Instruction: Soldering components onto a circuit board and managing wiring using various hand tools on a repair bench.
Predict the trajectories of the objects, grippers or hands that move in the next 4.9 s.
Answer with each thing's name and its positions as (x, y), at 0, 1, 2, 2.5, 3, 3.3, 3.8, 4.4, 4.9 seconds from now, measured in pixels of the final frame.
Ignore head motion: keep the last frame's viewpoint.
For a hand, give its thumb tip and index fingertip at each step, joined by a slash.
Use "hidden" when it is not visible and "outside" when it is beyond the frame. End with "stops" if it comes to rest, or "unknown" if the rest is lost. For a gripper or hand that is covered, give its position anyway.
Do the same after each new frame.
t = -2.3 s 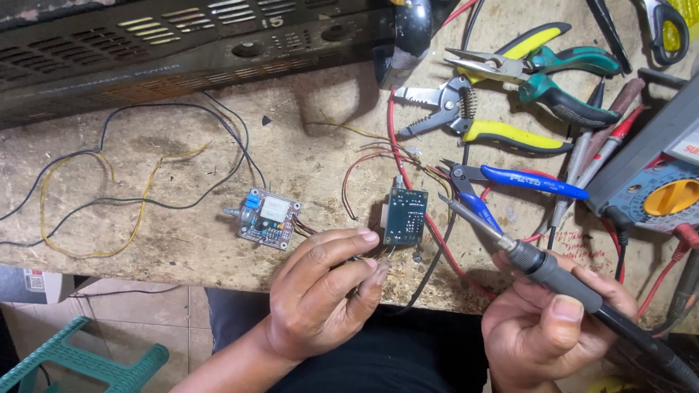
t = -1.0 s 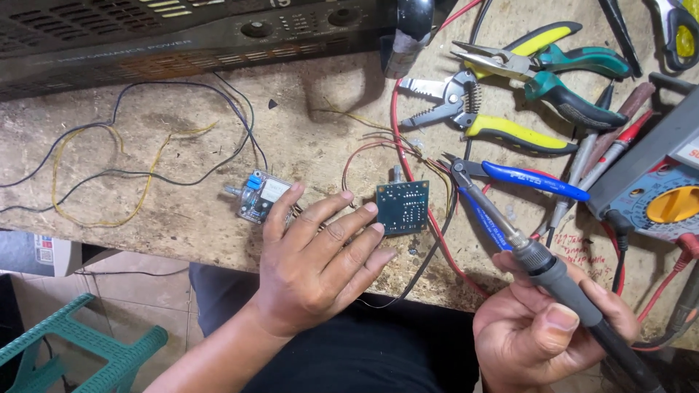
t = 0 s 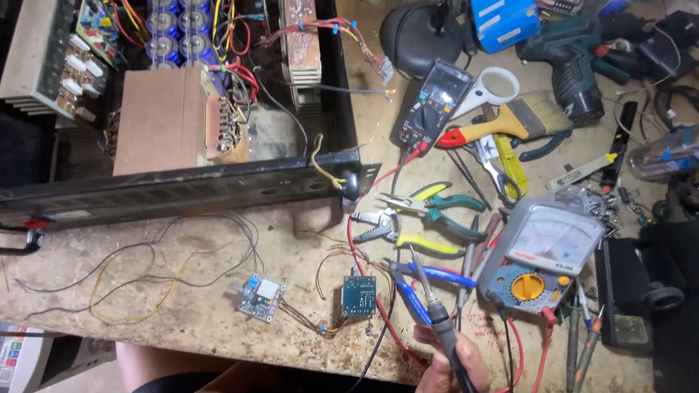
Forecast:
soldering iron with grey and black handle: (442, 324) (618, 369) outside outside outside outside (485, 375) (479, 381) (467, 388)
black and yellow desoldering pump: (618, 144) (618, 144) (603, 145) (636, 105) (571, 157) (505, 211) outside (270, 380) (278, 327)
right hand: (447, 360)/(469, 342) (601, 384)/(624, 370) outside outside outside outside (482, 384)/(496, 371) (480, 390)/(493, 375) outside/(484, 382)

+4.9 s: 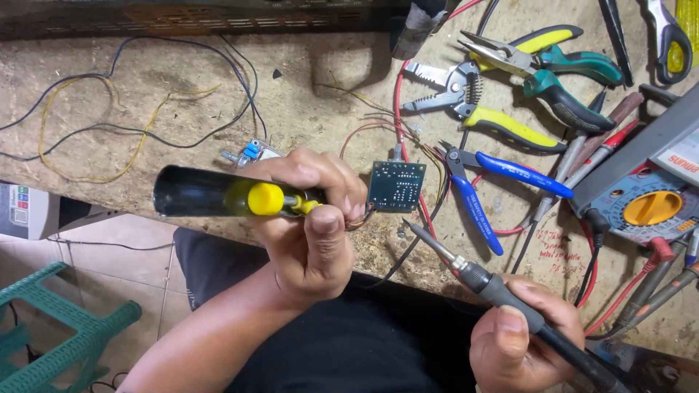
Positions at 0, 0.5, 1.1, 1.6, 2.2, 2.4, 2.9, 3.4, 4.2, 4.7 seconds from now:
soldering iron with grey and black handle: (507, 300) (496, 283) (499, 278) (500, 277) (509, 282) (507, 280) (508, 279) (507, 280) (505, 285) (499, 279)
black and yellow desoldering pump: (257, 196) (247, 204) (249, 204) (269, 209) (224, 273) (237, 213) (288, 184) (300, 203) (239, 193) (244, 175)
left hand: (328, 210)/(306, 182) (326, 213)/(305, 186) (328, 210)/(314, 186) (338, 211)/(327, 192) (175, 296)/(304, 295) (272, 232)/(315, 243) (369, 195)/(342, 176) (377, 207)/(350, 191) (263, 210)/(310, 225) (308, 184)/(297, 168)
right hand: (511, 316)/(529, 296) (497, 288)/(509, 273) (499, 282)/(512, 266) (498, 283)/(512, 265) (508, 296)/(525, 277) (506, 292)/(521, 273) (508, 291)/(522, 273) (506, 290)/(522, 273) (503, 296)/(519, 273) (497, 285)/(512, 267)

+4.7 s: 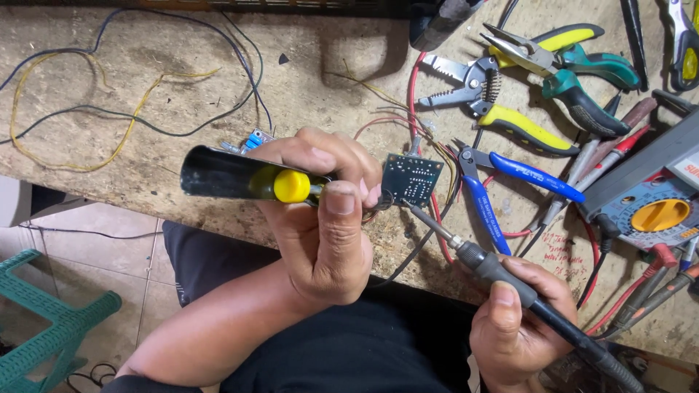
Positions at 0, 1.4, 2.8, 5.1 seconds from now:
soldering iron with grey and black handle: (506, 282) (510, 282) (522, 295) outside
black and yellow desoldering pump: (278, 182) (286, 186) (92, 140) (99, 92)
left hand: (338, 189)/(323, 170) (358, 190)/(333, 178) (129, 163)/(55, 127) (143, 236)/(102, 212)
right hand: (504, 288)/(518, 269) (510, 291)/(527, 273) (525, 311)/(545, 291) outside

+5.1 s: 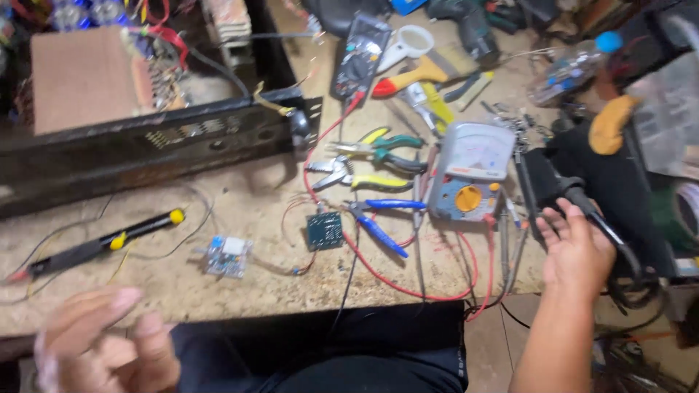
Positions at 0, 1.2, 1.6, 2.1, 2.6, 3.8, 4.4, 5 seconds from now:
small green circuit board with white relay: (227, 258) (211, 264) (227, 270) (265, 288) (260, 279) (254, 296) (257, 287) (252, 267)
small green circuit board with white relay: (324, 230) (329, 216) (344, 231) (329, 256) (316, 266) (323, 273) (303, 265) (309, 259)
left hand: (145, 313)/(116, 304) (225, 283)/(189, 241) (224, 278)/(220, 264) (250, 289)/(257, 270) (256, 267)/(252, 253) (262, 310)/(241, 259) (272, 296)/(237, 259) (269, 281)/(233, 243)
right hand: (573, 213)/(582, 202) (333, 237)/(333, 209) (361, 214)/(360, 232) (340, 228)/(319, 241) (319, 236)/(312, 240) (333, 257)/(316, 243) (321, 272)/(319, 227) (332, 253)/(327, 220)

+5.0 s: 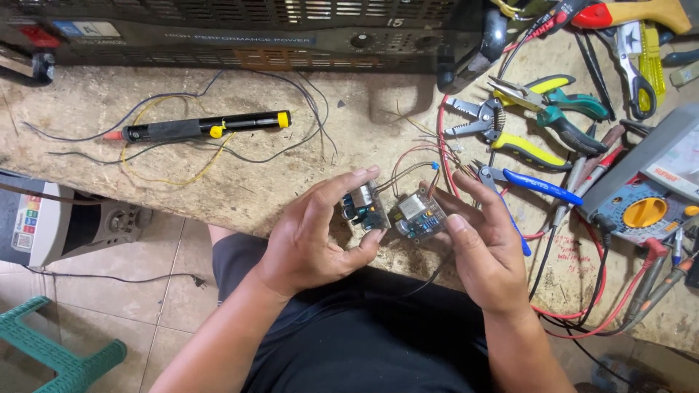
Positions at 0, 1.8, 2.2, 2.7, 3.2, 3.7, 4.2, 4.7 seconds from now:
small green circuit board with white relay: (364, 207) hidden (380, 195) (384, 209) (385, 213) (383, 215) (381, 201) (375, 202)
small green circuit board with white relay: (418, 215) hidden (436, 185) (436, 190) (431, 187) stops

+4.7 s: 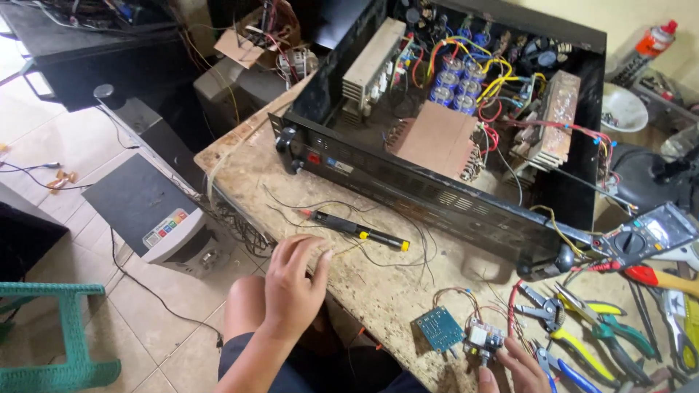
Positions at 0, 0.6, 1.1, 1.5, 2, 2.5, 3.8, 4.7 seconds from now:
left hand: (327, 254)/(323, 244) (329, 262)/(329, 249) (313, 225)/(317, 216) (359, 266)/(359, 258) (411, 284)/(415, 276) (430, 298)/(435, 273) (437, 322)/(436, 286) (438, 295)/(441, 288)
right hand: (481, 364)/(497, 352) (442, 298)/(452, 277) (415, 255)/(437, 253) (448, 338)/(468, 297) (433, 349)/(456, 303) (429, 344)/(459, 302) (436, 338)/(454, 302) (429, 345)/(452, 306)

